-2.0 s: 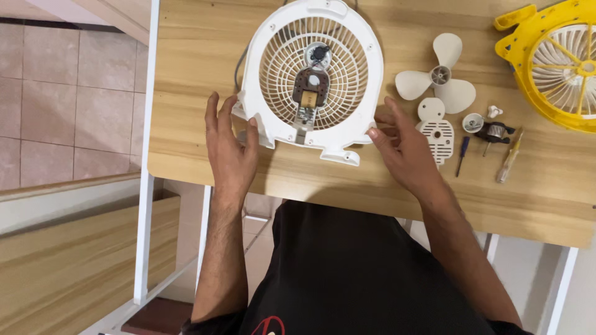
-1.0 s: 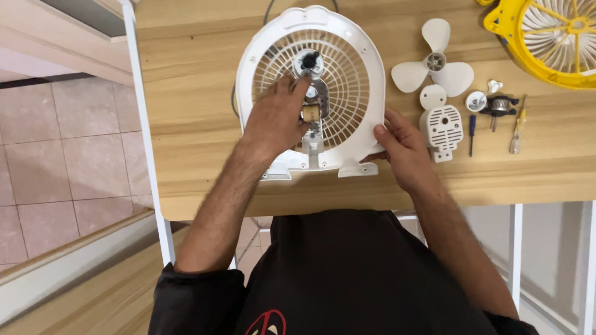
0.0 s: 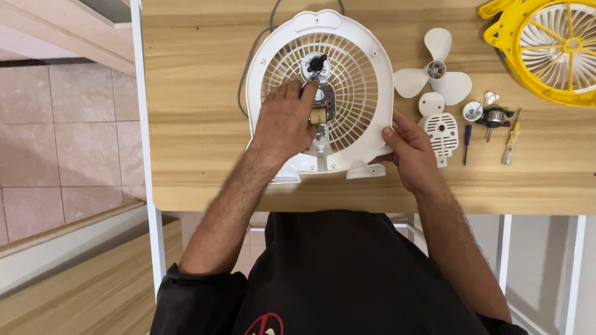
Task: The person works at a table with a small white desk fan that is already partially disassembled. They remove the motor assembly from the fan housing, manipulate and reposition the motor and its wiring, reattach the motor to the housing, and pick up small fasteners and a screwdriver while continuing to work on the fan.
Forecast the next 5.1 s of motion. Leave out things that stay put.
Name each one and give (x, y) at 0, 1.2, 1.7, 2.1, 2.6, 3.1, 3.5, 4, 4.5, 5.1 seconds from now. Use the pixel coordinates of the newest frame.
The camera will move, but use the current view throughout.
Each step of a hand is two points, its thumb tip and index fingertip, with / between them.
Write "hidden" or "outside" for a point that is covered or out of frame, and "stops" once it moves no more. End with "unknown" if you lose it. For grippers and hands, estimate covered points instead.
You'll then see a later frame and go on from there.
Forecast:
white fan housing with grille: (320, 96) (321, 113) (320, 114) (319, 114) (317, 117) (316, 118) (315, 118) (314, 117) (320, 113) (320, 113)
brown motor stator with coil: (321, 103) (319, 123) stops
left hand: (312, 129)/(313, 83) (317, 84)/(313, 81) (308, 88)/(310, 86) (301, 91)/(303, 86) (315, 105)/(309, 91) (310, 101)/(303, 97) (311, 99)/(308, 94) (294, 107)/(302, 85) (299, 98)/(303, 93) (310, 100)/(311, 89)
right hand: (382, 125)/(377, 102) (380, 134)/(373, 117) (379, 136)/(371, 118) (378, 136)/(370, 120) (377, 140)/(370, 121) (377, 142)/(370, 124) (375, 144)/(369, 126) (374, 145)/(368, 128) (380, 132)/(395, 105) (312, 100)/(319, 90)

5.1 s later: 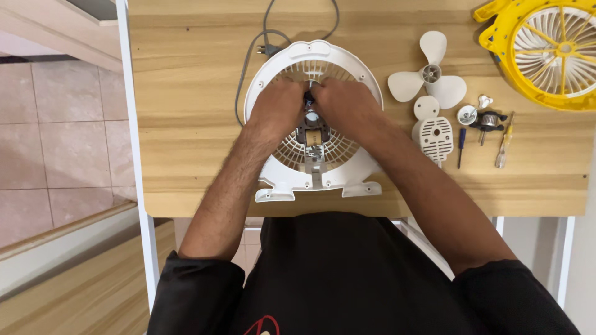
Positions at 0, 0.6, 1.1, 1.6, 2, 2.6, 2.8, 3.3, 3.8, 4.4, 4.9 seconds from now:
left hand: (304, 102)/(305, 90) (308, 100)/(311, 88) (302, 101)/(308, 88) (302, 101)/(314, 84) (302, 101)/(311, 89) (303, 100)/(314, 90) (302, 97)/(312, 77) (298, 115)/(305, 103) (300, 113)/(306, 94) (302, 116)/(306, 108) (302, 116)/(310, 105)
right hand: (306, 102)/(313, 92) (307, 92)/(309, 88) (308, 89)/(305, 86) (305, 89)/(305, 82) (307, 91)/(306, 87) (306, 87)/(308, 84) (310, 86)/(307, 84) (311, 98)/(304, 82) (312, 98)/(308, 84) (311, 97)/(303, 81) (310, 96)/(303, 78)

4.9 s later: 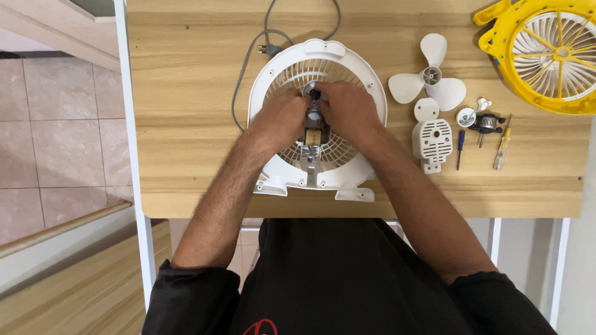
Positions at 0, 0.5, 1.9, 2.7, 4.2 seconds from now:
left hand: (302, 117)/(309, 105) (306, 110)/(310, 103) (289, 108)/(295, 85) (280, 146)/(278, 132) (261, 169)/(264, 153)
right hand: (310, 96)/(303, 78) (308, 96)/(302, 80) (337, 92)/(334, 72) (506, 149)/(512, 136) (476, 140)/(486, 129)

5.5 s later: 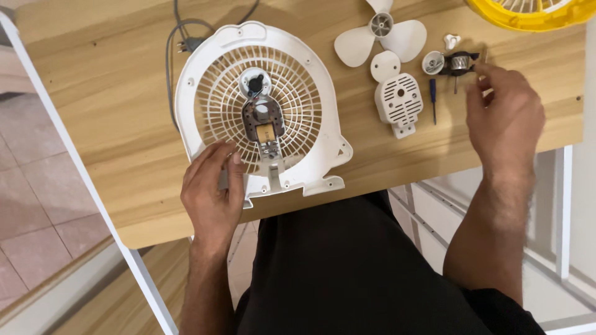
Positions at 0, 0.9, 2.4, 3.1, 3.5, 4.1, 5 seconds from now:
small metal screws: hidden hidden hidden hidden (454, 86) (445, 101) (450, 96)
left hand: (236, 156)/(230, 146) (300, 151)/(301, 133) (314, 152)/(314, 137) (357, 135)/(365, 116) (430, 101)/(431, 82) (421, 113)/(421, 105) (387, 123)/(392, 107)
right hand: (473, 89)/(478, 72) (431, 61)/(428, 52) (408, 72)/(404, 63) (423, 61)/(424, 52) (435, 90)/(435, 78) (430, 104)/(430, 93) (434, 88)/(453, 48)

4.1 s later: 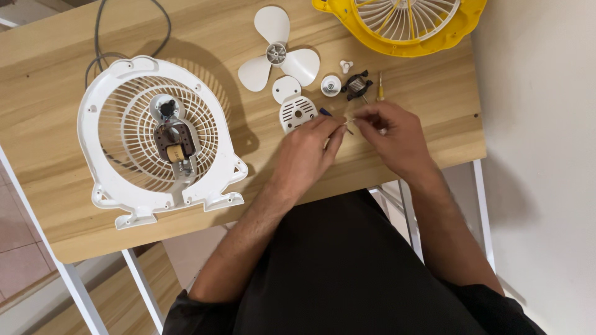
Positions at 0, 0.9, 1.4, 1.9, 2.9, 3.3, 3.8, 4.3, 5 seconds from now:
brown motor stator with coil: (174, 143) (174, 143) (174, 143) (174, 143) (174, 143) (174, 143) (174, 143) (184, 139) (197, 134)
black bearing bracket: (354, 80) (354, 80) (354, 79) (255, 132) (150, 122) (150, 130) (145, 128) (135, 135) (132, 149)
metal rotor with shaft and black bracket: (357, 87) (357, 87) (356, 86) (261, 140) (281, 123) (286, 125) (287, 124) (257, 136) (257, 136)
left hand: (342, 131)/(343, 123) (323, 140)/(327, 125) (327, 152)/(328, 136) (275, 144)/(266, 113) (162, 134)/(167, 114) (165, 137)/(170, 119) (158, 140)/(159, 116) (149, 146)/(149, 124) (159, 154)/(158, 134)
right hand: (357, 122)/(357, 112) (360, 107)/(370, 70) (354, 91)/(354, 59) (292, 141)/(278, 100) (304, 128)/(304, 109) (311, 131)/(299, 117) (319, 126)/(305, 110) (226, 153)/(217, 131) (239, 147)/(231, 119)

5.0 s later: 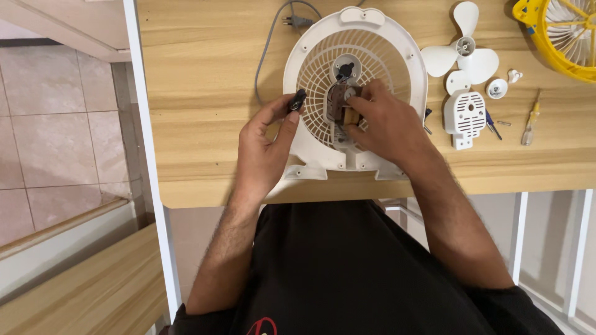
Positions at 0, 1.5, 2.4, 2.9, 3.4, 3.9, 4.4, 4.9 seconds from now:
brown motor stator with coil: (345, 104) (361, 97) (359, 99) (357, 100) (354, 98) (357, 106) (354, 104) (342, 92)
black bearing bracket: (297, 100) (352, 73) (342, 91) (338, 92) (344, 90) (351, 93) (345, 91) (335, 82)
left hand: (296, 115)/(296, 95) (337, 76)/(347, 62) (329, 97)/(342, 84) (327, 99)/(338, 83) (329, 100)/(333, 67) (334, 98)/(337, 72) (346, 106)/(338, 75) (338, 100)/(322, 66)
right hand: (349, 130)/(351, 101) (347, 119)/(388, 59) (346, 127)/(363, 67) (341, 126)/(360, 70) (344, 120)/(361, 76) (370, 101)/(357, 93) (379, 103)/(365, 90) (438, 128)/(440, 108)

